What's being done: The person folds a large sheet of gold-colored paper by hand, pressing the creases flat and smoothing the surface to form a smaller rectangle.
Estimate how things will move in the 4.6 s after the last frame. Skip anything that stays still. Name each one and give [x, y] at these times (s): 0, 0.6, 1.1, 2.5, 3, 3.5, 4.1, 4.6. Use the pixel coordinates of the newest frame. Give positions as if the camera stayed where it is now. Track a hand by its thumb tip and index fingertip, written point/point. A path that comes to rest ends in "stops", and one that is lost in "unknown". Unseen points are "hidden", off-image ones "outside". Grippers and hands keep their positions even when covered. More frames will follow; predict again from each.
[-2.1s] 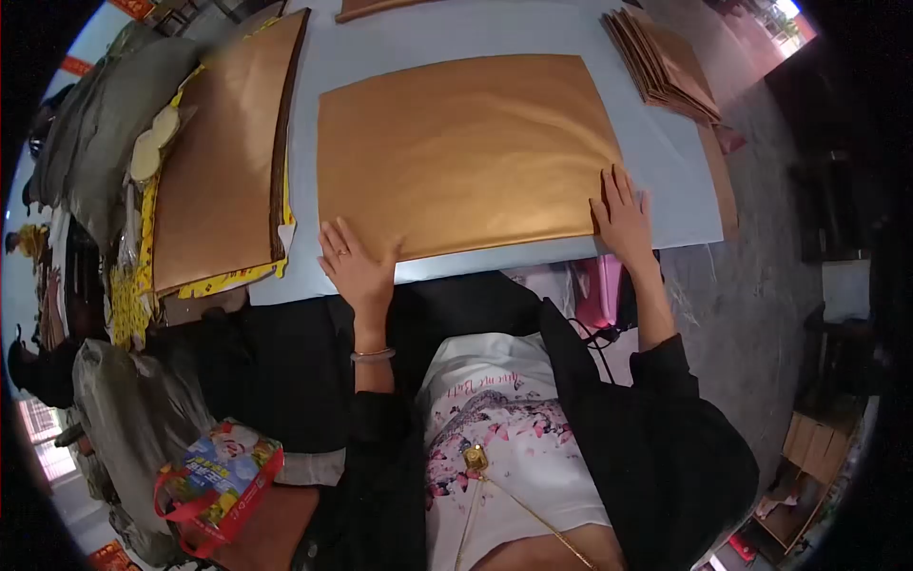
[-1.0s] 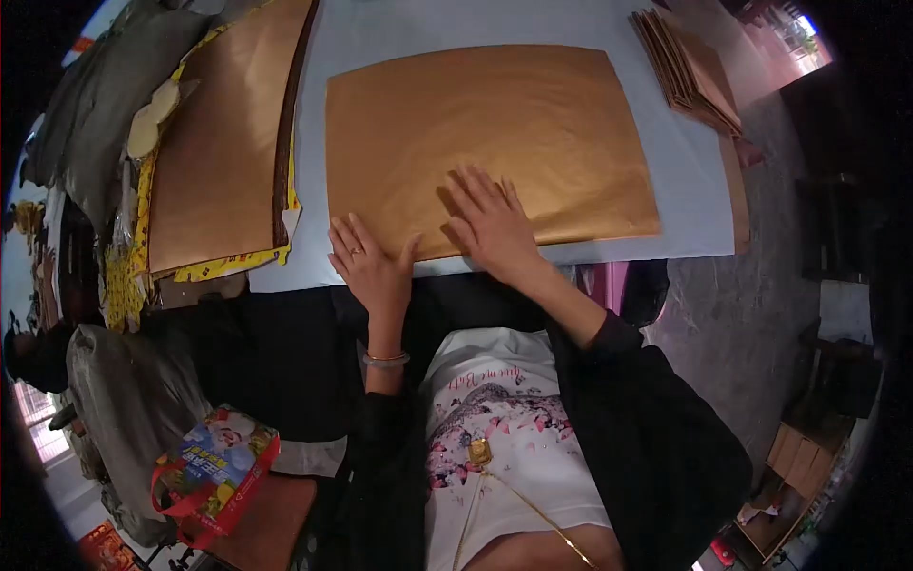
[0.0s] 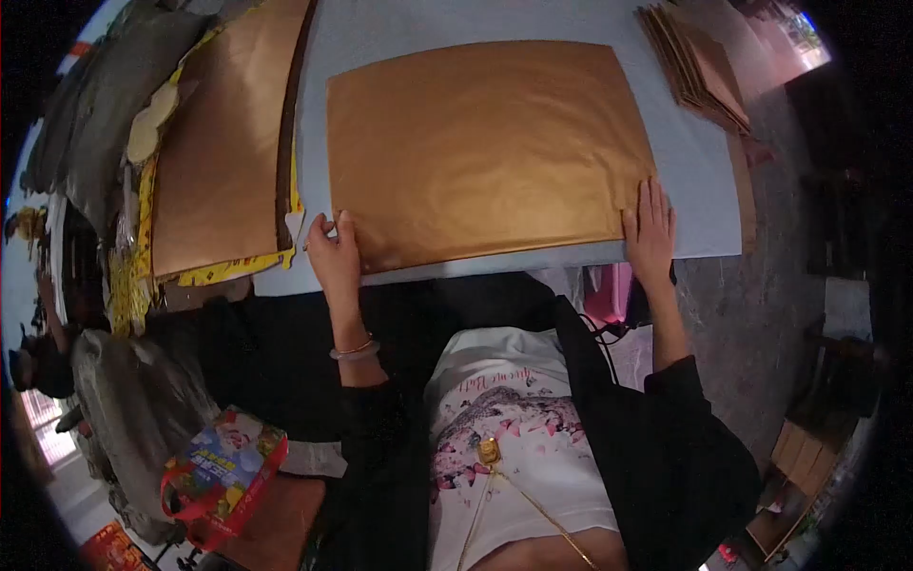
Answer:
gold paper sheet: [488, 148] [450, 138] [410, 189] [459, 185] [460, 185] [466, 159] [467, 167] [469, 169]
left hand: [345, 211]/[320, 214] [334, 241]/[345, 246] [422, 321]/[436, 317] [341, 249]/[349, 234] [354, 229]/[351, 227] [359, 218]/[353, 231] stops
right hand: [628, 211]/[646, 182] [606, 168]/[619, 135] [540, 216]/[519, 176] [579, 194]/[565, 186] [586, 184]/[568, 166] [577, 157]/[584, 141] [586, 186]/[587, 159] [587, 189]/[586, 158]

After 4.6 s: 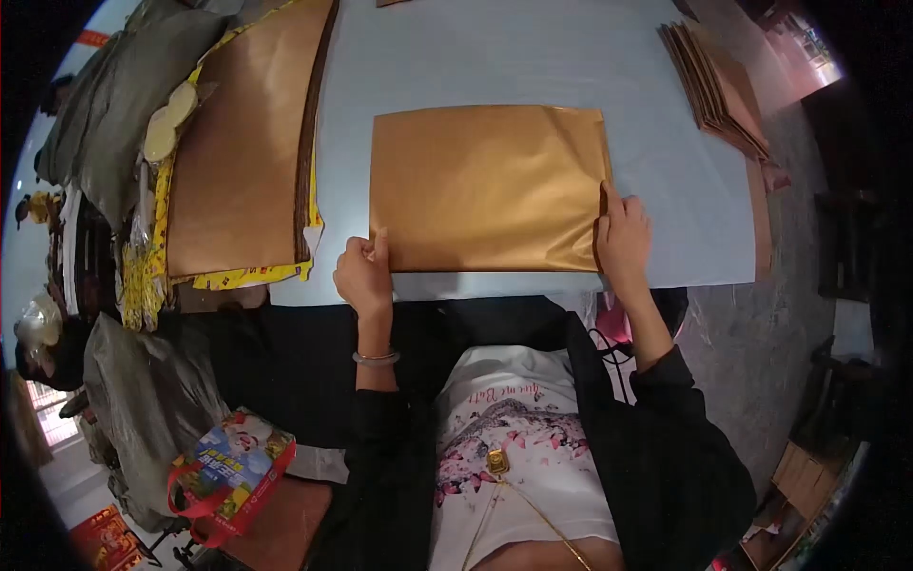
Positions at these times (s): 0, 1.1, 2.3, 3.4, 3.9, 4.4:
left hand: [381, 234]/[368, 252] [382, 231]/[369, 256] [385, 231]/[370, 251] [392, 226]/[375, 212] [593, 241]/[595, 227] [598, 253]/[601, 220]

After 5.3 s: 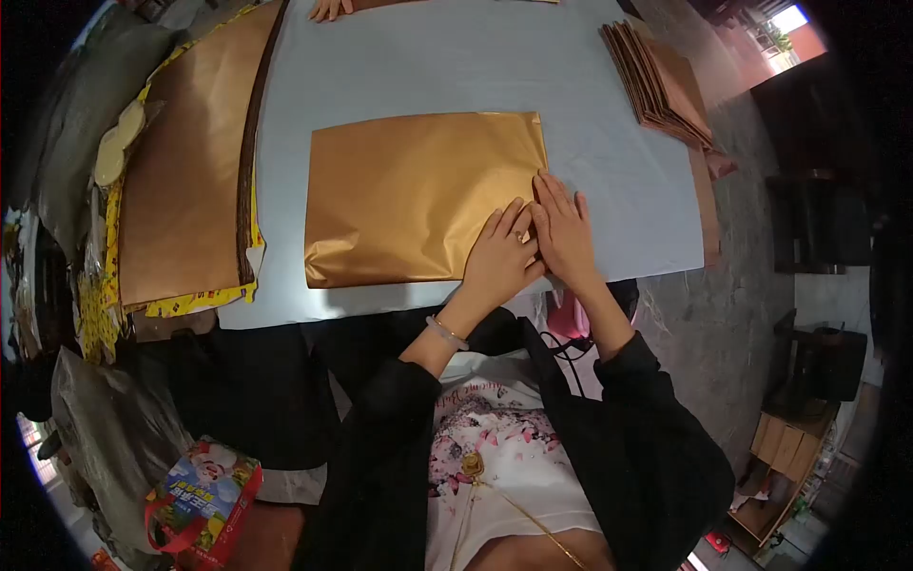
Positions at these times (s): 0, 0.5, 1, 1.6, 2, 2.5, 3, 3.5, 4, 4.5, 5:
left hand: [543, 262]/[541, 233] [546, 265]/[549, 229] [550, 267]/[550, 228] [543, 266]/[538, 223] [538, 262]/[530, 214] [519, 251]/[497, 202] [395, 233]/[366, 203] [345, 235]/[315, 208] stops
right hand: [538, 210]/[541, 180] [533, 161]/[541, 136] [539, 127]/[545, 109] [543, 228]/[544, 195] [543, 242]/[539, 207] [542, 240]/[536, 209] [541, 240]/[534, 208] [542, 240]/[537, 208] [386, 230]/[377, 192] [458, 154]/[468, 125] [371, 227]/[372, 188]

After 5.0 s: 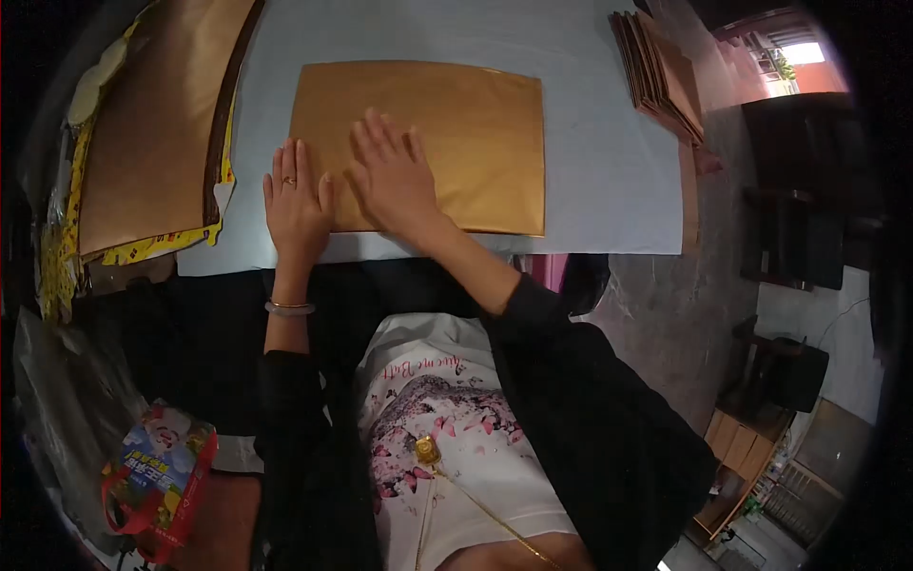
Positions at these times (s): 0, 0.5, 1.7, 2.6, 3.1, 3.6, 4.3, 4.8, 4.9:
gold paper sheet: [422, 146] [419, 147] [418, 143] [483, 26] [394, 146] [404, 168] [407, 163] [410, 145] [411, 143]
left hand: [325, 174]/[301, 142] [326, 173]/[302, 142] [328, 176]/[298, 143] [265, 183]/[237, 161] [300, 188]/[275, 146] [325, 224]/[344, 185] [308, 226]/[346, 187] [311, 197]/[345, 161] [310, 189]/[345, 156]
right hand: [355, 166]/[361, 127] [453, 185]/[462, 150] [551, 139]/[554, 140] [591, 25]/[600, 16] [421, 246]/[401, 221] [447, 255]/[420, 212] [469, 79]/[470, 49] [484, 98]/[485, 67] [485, 94]/[486, 63]

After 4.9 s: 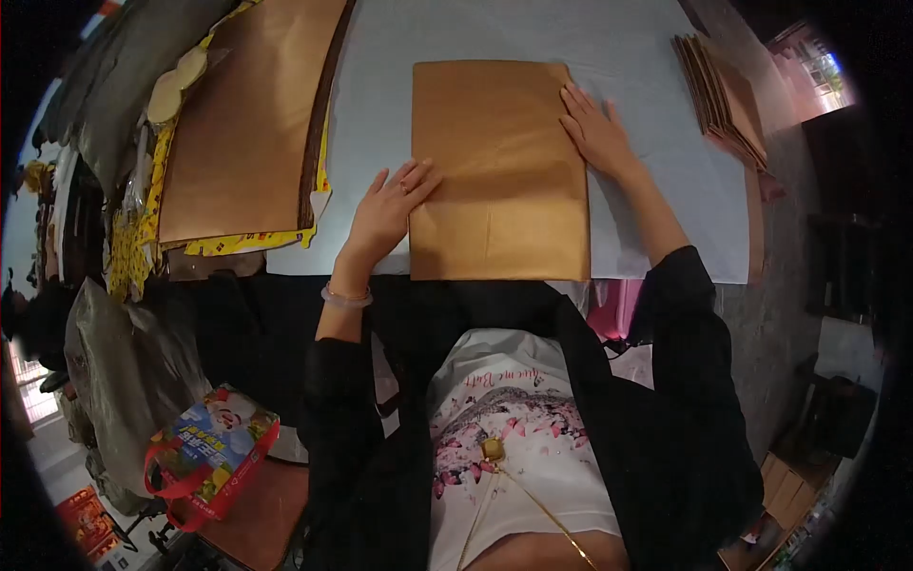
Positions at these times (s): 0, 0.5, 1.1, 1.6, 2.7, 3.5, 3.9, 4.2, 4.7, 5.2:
left hand: [405, 204]/[439, 176] [556, 230]/[559, 195] [574, 253]/[582, 216] [578, 258]/[582, 216] [580, 256]/[580, 217] [582, 283]/[591, 254] [570, 290]/[593, 265] [565, 279]/[591, 253] [565, 282]/[579, 258] [564, 277]/[571, 248]
right hand: [565, 122]/[564, 92] [564, 121]/[563, 91] [563, 123]/[561, 93] [562, 142]/[561, 105] [548, 82]/[547, 54] unknown

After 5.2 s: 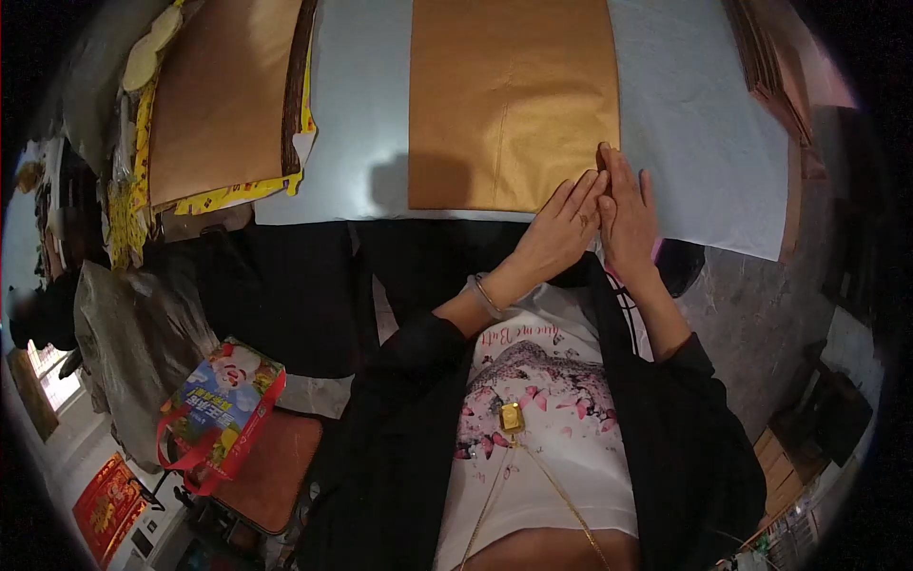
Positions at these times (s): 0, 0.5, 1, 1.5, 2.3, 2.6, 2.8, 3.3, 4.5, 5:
gold paper sheet: [514, 89] [513, 89] [513, 90] [513, 91] [516, 90] [517, 88] [519, 101] [520, 133] [506, 84] [503, 85]
left hand: [587, 229]/[597, 195] [589, 228]/[595, 195] [576, 223]/[588, 181] [453, 213]/[440, 167] [446, 213]/[444, 167] [443, 213]/[452, 173] [436, 219]/[450, 186] [419, 231]/[433, 206] [413, 123]/[390, 106] [414, 124]/[391, 114]
right hand: [603, 193]/[610, 152] [607, 190]/[620, 151] [611, 190]/[622, 153] [614, 190]/[623, 152] [568, 198]/[557, 156] [602, 149]/[597, 106] [633, 179]/[616, 133] [622, 202]/[592, 152] [608, 120]/[605, 92] [609, 132]/[599, 103]

